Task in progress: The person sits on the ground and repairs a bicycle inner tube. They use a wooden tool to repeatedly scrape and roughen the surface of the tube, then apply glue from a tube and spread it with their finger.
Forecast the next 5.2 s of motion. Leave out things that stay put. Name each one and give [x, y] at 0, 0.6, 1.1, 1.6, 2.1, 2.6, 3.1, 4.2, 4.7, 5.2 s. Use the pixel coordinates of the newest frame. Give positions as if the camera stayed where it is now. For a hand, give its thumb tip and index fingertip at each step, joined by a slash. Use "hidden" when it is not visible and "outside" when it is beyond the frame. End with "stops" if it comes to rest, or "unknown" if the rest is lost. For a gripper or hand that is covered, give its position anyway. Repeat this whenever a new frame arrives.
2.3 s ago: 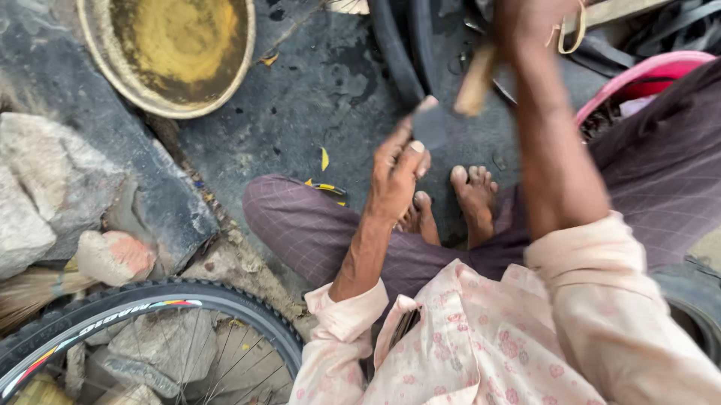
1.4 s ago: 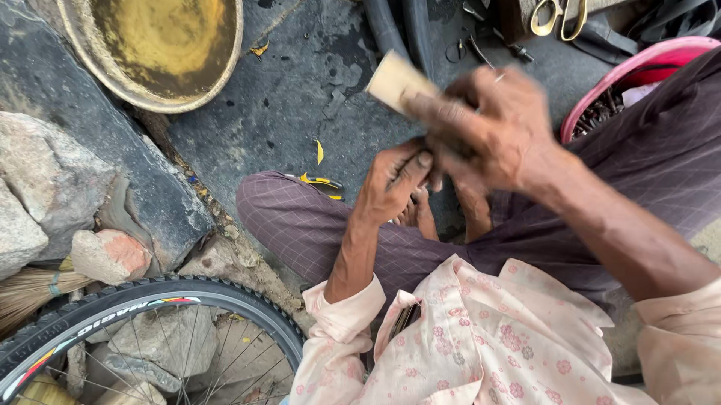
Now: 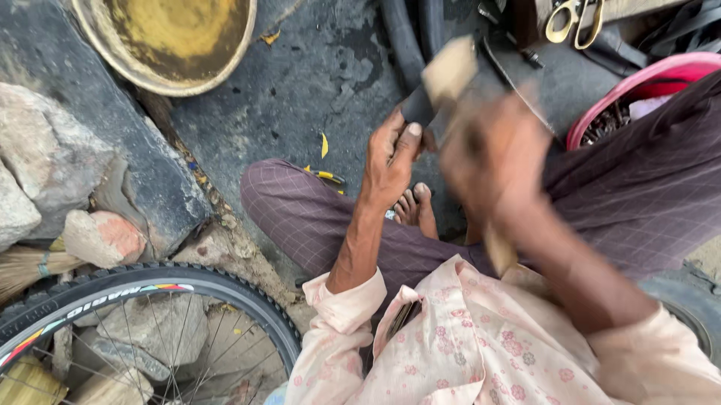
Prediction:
wooden scraping tool: [473, 152] [463, 172] [470, 131] [481, 182] [479, 149] [493, 138] [475, 100] [529, 95] [532, 90] [525, 68]
dark gray rubber patch: [418, 108] [416, 128] [439, 141] [415, 117] [420, 119] [415, 115] [426, 116] [428, 118] [428, 122] [418, 115]
left hand: [417, 136]/[428, 127] [420, 142]/[437, 123] [445, 158]/[448, 143] [418, 144]/[430, 125] [418, 142]/[425, 109] [412, 138]/[426, 118] [442, 139]/[437, 112] [416, 139]/[426, 108] [417, 137]/[429, 105] [411, 135]/[426, 115]
right hand: [470, 111]/[482, 90] [451, 128]/[451, 90] [460, 120]/[459, 87] [480, 155]/[488, 123] [475, 99]/[477, 86] [473, 131]/[483, 101] [481, 57]/[493, 29] [522, 51]/[542, 31] [527, 26]/[538, 18] [524, 20]/outside

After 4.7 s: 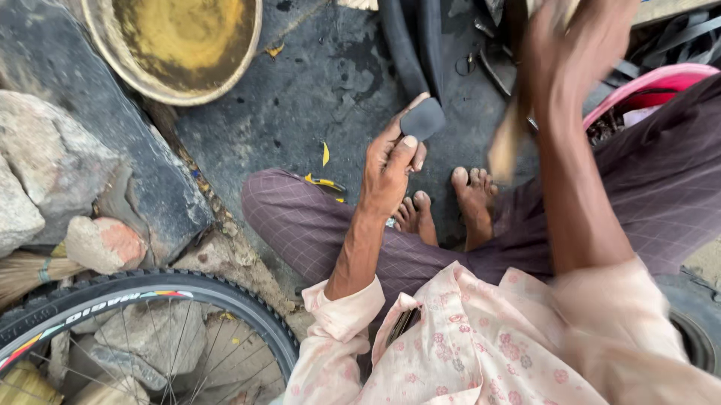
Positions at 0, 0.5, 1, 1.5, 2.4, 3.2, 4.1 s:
wooden scraping tool: [525, 84] [518, 63] [515, 66] [494, 71] [456, 80] [480, 109] [474, 62]
left hand: [412, 135]/[423, 102] [405, 133]/[420, 112] [407, 139]/[419, 120] [423, 141]/[432, 142] [429, 152]/[440, 151] [429, 138]/[427, 106] [432, 147]/[441, 151]
right hand: [519, 20]/[530, 12] [515, 15]/outside [501, 27]/[518, 2] unknown

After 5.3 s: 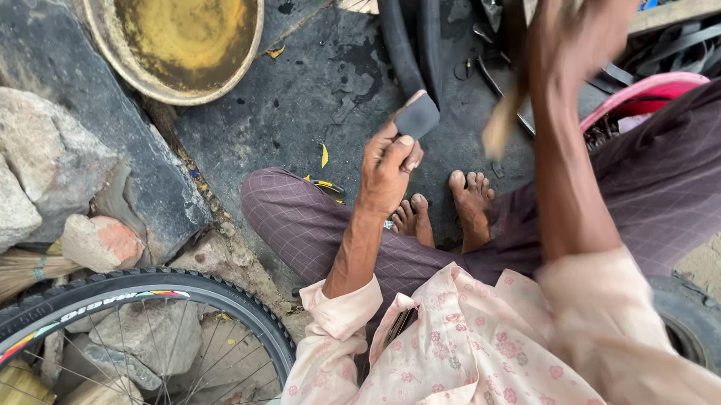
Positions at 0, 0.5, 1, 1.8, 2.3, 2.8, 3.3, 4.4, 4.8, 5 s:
wooden scraping tool: [520, 73] [510, 62] [500, 63] [462, 168] [459, 179] [461, 182] [454, 131] [456, 176] [493, 68] [449, 117]
dark gray rubber patch: [417, 117] [421, 118] [421, 110] [416, 132] [408, 133] [401, 119] [418, 129] [424, 114] stops
left hand: [411, 139]/[423, 102] [412, 144]/[426, 107] [425, 136]/[432, 143] [419, 148]/[431, 133] [418, 144]/[432, 122] [411, 139]/[424, 128] [427, 152]/[425, 140] [415, 134]/[428, 109] [429, 132]/[438, 113] [429, 146]/[441, 156]
right hand: [502, 47]/[526, 12] outside outside [454, 131]/[453, 109] [450, 121]/[455, 88] [455, 125]/[455, 104] [452, 113]/[455, 76] [449, 130]/[451, 97] [504, 1]/outside [445, 122]/[431, 93]

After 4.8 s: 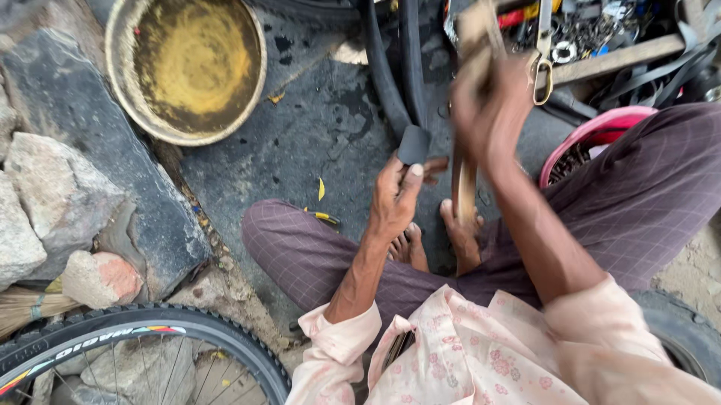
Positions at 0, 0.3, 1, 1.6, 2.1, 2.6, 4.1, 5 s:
wooden scraping tool: [469, 113] [434, 153] [496, 130] [558, 108] [504, 83] [494, 86] [515, 104] [434, 148]
left hand: [417, 165]/[424, 149] [418, 176]/[428, 186] [413, 169]/[420, 151] [401, 172]/[418, 164] [402, 164]/[410, 136] [414, 162]/[428, 157] [404, 169]/[423, 166] [423, 181]/[429, 185]
right hand: [473, 61]/[481, 33] [431, 157]/[418, 132] unknown

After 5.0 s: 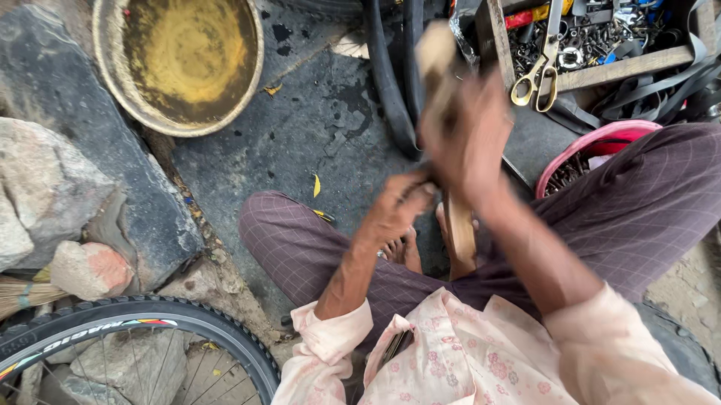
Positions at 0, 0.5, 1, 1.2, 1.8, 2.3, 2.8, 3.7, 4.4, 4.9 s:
wooden scraping tool: [448, 152] [441, 152] [461, 141] [513, 83] [548, 141] [495, 126] [521, 79] [520, 71] [535, 40] [535, 40]
dark gray rubber patch: hidden hidden hidden [436, 145] [427, 143] [418, 142] [411, 139] [447, 104] [531, 72] [530, 67]
yellow and red glue tube: [534, 13] [534, 13] hidden hidden hidden hidden hidden hidden [570, 11] [546, 39]
left hand: [432, 184]/[437, 189] [430, 183]/[442, 188] [436, 179]/[445, 180] [433, 165]/[441, 166] [417, 164]/[433, 156] [411, 158]/[422, 144] [411, 155]/[417, 152] [448, 118]/[454, 110] [525, 86]/[517, 68] [514, 87]/[503, 53]
right hand: [441, 88]/[446, 85] [446, 145]/[429, 124] [453, 109]/[455, 107] outside [547, 107]/[550, 103] [492, 86]/[500, 80] [532, 33]/[555, 16] [522, 47]/[546, 22] [584, 19]/[596, 7] [615, 16]/[609, 14]

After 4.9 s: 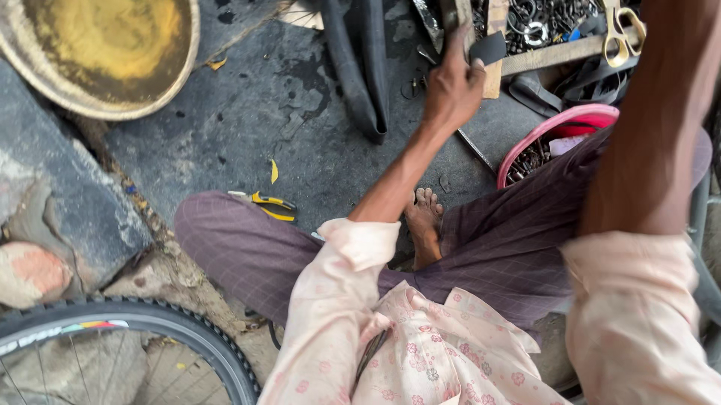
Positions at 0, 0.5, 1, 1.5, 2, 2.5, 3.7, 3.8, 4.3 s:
yellow and red glue tube: [494, 26] [450, 81] [446, 74] [444, 70] [448, 69] [485, 49] hidden hidden [503, 32]
left hand: [471, 70]/[460, 30] [396, 109]/[395, 75] [394, 96]/[386, 62] [392, 93]/[396, 77] [383, 88]/[402, 87] [387, 102]/[392, 100] [514, 10]/outside [517, 10]/[511, 3] [458, 67]/[459, 45]
right hand: outside [485, 57]/[470, 50] [479, 54]/[462, 50] [475, 54]/[459, 48] [484, 45]/[468, 42] [524, 27]/[506, 23] outside outside [553, 19]/[533, 13]

